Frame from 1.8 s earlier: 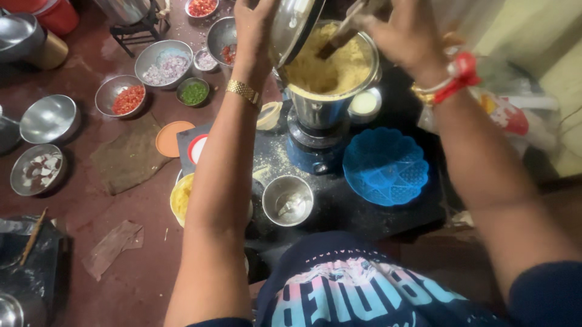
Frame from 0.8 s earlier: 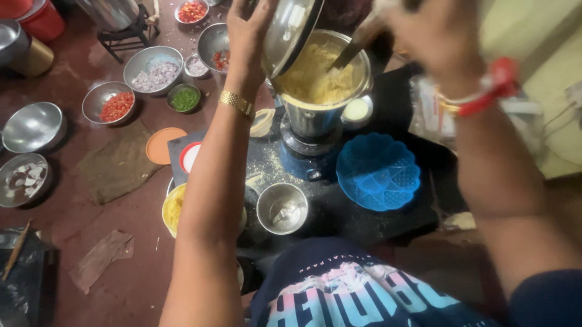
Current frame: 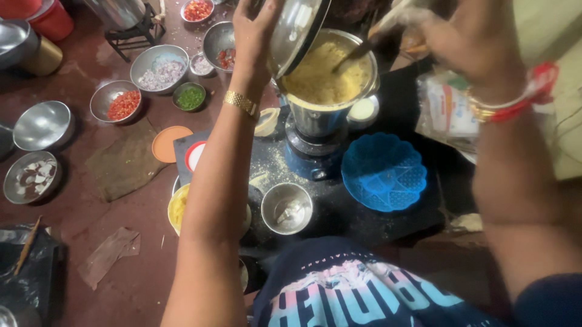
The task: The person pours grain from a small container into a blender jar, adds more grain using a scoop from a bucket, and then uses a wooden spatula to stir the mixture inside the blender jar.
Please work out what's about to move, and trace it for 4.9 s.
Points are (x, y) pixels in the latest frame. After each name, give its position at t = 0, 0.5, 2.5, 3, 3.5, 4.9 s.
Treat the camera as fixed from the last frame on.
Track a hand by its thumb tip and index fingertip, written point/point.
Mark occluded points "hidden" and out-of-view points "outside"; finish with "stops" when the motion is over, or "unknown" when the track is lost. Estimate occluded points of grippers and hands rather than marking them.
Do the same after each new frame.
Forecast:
steel blender lid with black rim: (299, 31) (290, 28) (294, 32) (296, 31) (294, 31) (288, 32)
wooden spatula: (364, 47) (330, 42) (344, 36) (366, 34) (347, 55) (338, 26)
right hand: (404, 24)/(407, 3) (359, 23)/(362, 14) (369, 15)/(374, 7) (390, 14)/(399, 7) (384, 23)/(394, 15) (381, 26)/(374, 19)

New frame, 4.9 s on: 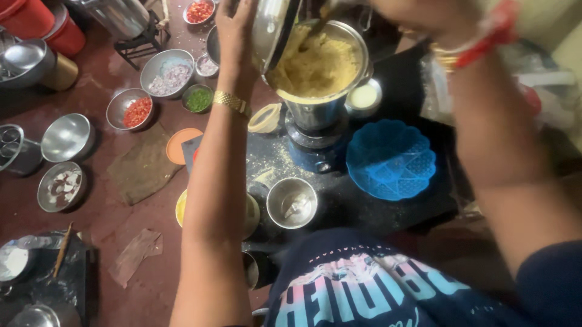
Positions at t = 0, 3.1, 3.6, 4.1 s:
wooden spatula: (320, 20) (347, 34) (325, 33) (322, 52)
right hand: (363, 16)/(356, 9) (370, 20)/(370, 12) (348, 32)/(347, 22) (347, 43)/(339, 31)

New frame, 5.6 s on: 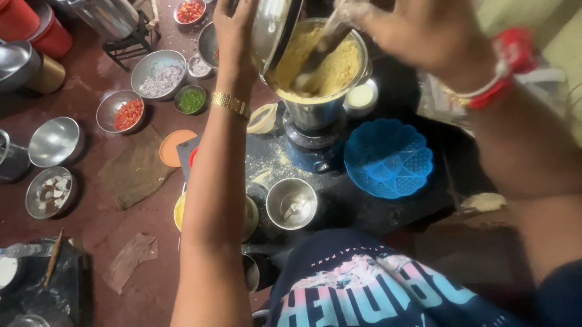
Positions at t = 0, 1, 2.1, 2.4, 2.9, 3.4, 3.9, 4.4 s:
wooden spatula: hidden (345, 29) (311, 27) (313, 39) (326, 52) (346, 60) (325, 51) hidden

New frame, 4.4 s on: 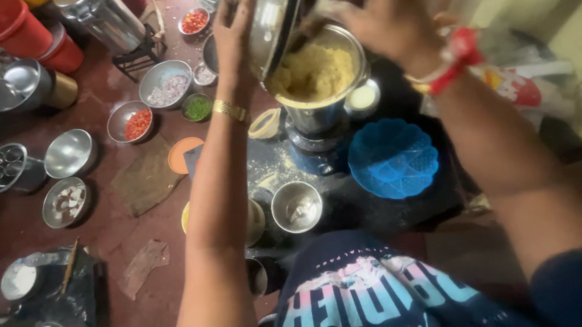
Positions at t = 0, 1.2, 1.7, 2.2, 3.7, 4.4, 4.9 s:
wooden spatula: hidden (334, 53) (349, 48) (345, 24) (327, 48) (340, 53) (349, 56)

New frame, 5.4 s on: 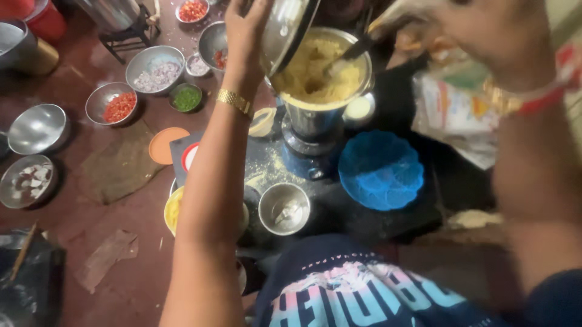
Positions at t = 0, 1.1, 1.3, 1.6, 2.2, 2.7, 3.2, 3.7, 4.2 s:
wooden spatula: (358, 47) (346, 60) (331, 57) (359, 48) (375, 56) (352, 52) (326, 51) (340, 48) hidden
left hand: outside outside outside outside/(273, 2) outside/(272, 2) outside/(269, 3) outside outside outside
right hand: (442, 17)/outside (368, 43)/(377, 34) (349, 43)/(359, 30) (379, 25)/(387, 17) (398, 20)/(404, 2) (382, 29)/(388, 16) (359, 27)/(360, 9) (371, 25)/(367, 17) unknown

